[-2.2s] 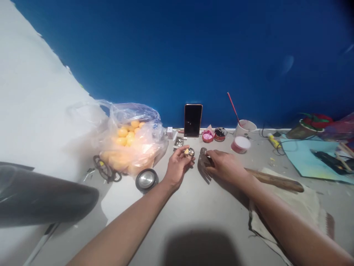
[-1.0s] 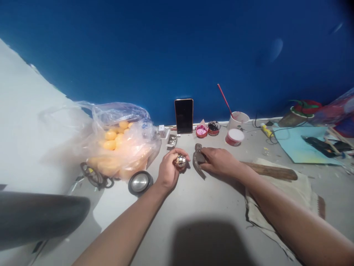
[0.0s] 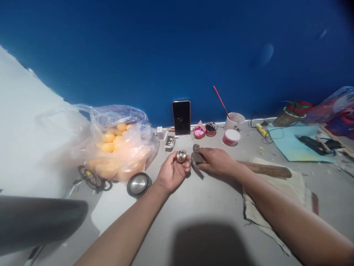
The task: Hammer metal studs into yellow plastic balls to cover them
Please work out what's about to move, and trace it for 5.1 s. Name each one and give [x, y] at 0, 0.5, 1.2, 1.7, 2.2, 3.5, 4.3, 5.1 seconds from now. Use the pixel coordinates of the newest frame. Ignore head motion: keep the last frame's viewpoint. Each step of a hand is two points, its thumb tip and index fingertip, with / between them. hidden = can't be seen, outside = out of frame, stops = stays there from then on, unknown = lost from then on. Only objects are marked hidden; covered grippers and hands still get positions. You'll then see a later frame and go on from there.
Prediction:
claw hammer with wooden handle: [243, 166] [243, 166] [243, 166] [242, 165] [242, 166] [243, 167] [226, 155] [236, 155]
left hand: [179, 151]/[184, 153] [180, 150]/[182, 157] [180, 150]/[183, 147] [184, 153]/[183, 146] [189, 159]/[184, 148] [192, 161]/[188, 150] [194, 163]/[186, 155] [195, 165]/[191, 155]
right hand: [199, 164]/[201, 157] [200, 164]/[200, 157] [199, 164]/[200, 157] [198, 164]/[200, 157] [198, 164]/[200, 156] [199, 163]/[201, 157] [198, 157]/[196, 152] [202, 154]/[199, 154]

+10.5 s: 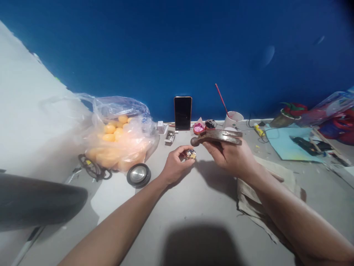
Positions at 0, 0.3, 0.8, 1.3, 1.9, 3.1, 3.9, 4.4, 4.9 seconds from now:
claw hammer with wooden handle: [238, 143] [236, 143] [230, 152] [237, 141] [232, 149] [246, 152] [238, 160] stops
left hand: [192, 161]/[193, 150] [193, 162]/[194, 150] [195, 160]/[190, 149] [195, 164]/[194, 152] [195, 163]/[197, 155] [191, 156]/[188, 145] [195, 157]/[186, 144] [194, 153]/[190, 145] [191, 156]/[187, 149]
right hand: [203, 145]/[202, 141] [205, 142]/[204, 140] [202, 147]/[202, 145] [205, 145]/[202, 141] [202, 148]/[199, 144] [206, 153]/[205, 150] [193, 161]/[185, 149] [189, 156]/[191, 147] [198, 159]/[186, 146]

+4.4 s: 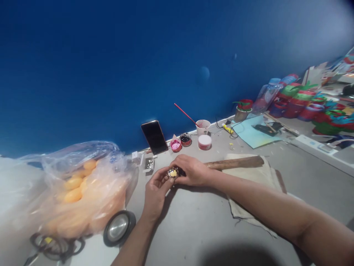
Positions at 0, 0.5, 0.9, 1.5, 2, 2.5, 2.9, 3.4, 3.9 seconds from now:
yellow ball covered in metal studs: [173, 173] [170, 176] [170, 175] [170, 177] [162, 173] [162, 177] [168, 178] stops
claw hammer with wooden handle: [220, 165] [220, 165] [220, 165] [220, 165] [224, 163] [211, 159] [203, 159] [205, 156] [205, 155]
left hand: [175, 177]/[170, 168] [173, 180]/[167, 174] [166, 179]/[165, 175] [169, 178]/[167, 175] [162, 175]/[161, 167] [170, 178]/[162, 168] [177, 184]/[171, 174] [176, 185]/[171, 174] [175, 181]/[170, 174]
right hand: [173, 180]/[172, 170] [181, 182]/[164, 174] [172, 180]/[167, 172] [171, 182]/[163, 177] [191, 169]/[188, 165] [185, 161]/[183, 157] [181, 169]/[182, 161] [181, 168]/[183, 162] [180, 169]/[179, 161]

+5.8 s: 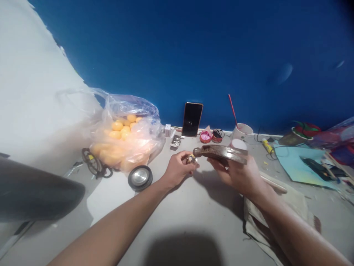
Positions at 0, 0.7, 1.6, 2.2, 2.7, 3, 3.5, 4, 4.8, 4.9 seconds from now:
yellow ball covered in metal studs: [191, 159] [189, 156] [183, 160] [180, 158] [186, 157] [188, 157] [190, 154] [188, 154] [185, 159] [185, 162]
claw hammer with wooden handle: [243, 160] [251, 165] [248, 174] stops
left hand: [200, 167]/[197, 158] [196, 163]/[193, 150] [183, 145]/[187, 156] [176, 142]/[184, 154] [183, 150]/[190, 151] [183, 152]/[189, 150] [185, 152]/[187, 151] [183, 149]/[189, 154] [179, 147]/[190, 153] [180, 147]/[191, 154]
right hand: [210, 159]/[211, 152] [213, 159]/[215, 158] [208, 155]/[211, 159] stops

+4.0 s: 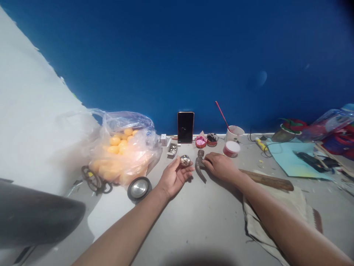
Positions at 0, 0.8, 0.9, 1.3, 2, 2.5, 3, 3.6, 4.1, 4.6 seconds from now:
yellow ball covered in metal studs: [185, 160] [183, 166] [182, 169] [186, 166] [190, 171] [191, 171] [191, 171] [186, 165] stops
small metal stud: hidden hidden hidden hidden hidden hidden hidden [197, 156] [201, 158] [202, 160]
left hand: [179, 156]/[186, 160] [175, 155]/[186, 159] [177, 155]/[187, 160] [189, 165]/[190, 160] [194, 175]/[196, 166] [195, 180]/[198, 171] [195, 179]/[197, 172] [193, 170]/[191, 161] [191, 163]/[187, 154] [186, 169]/[187, 157]
right hand: [204, 160]/[207, 164] [204, 160]/[207, 164] [204, 160]/[207, 164] [204, 160]/[207, 164] [204, 156]/[205, 158] [175, 148]/[173, 148] [174, 150]/[174, 149] [197, 154]/[199, 156] [200, 157]/[203, 160] [203, 161]/[203, 161]

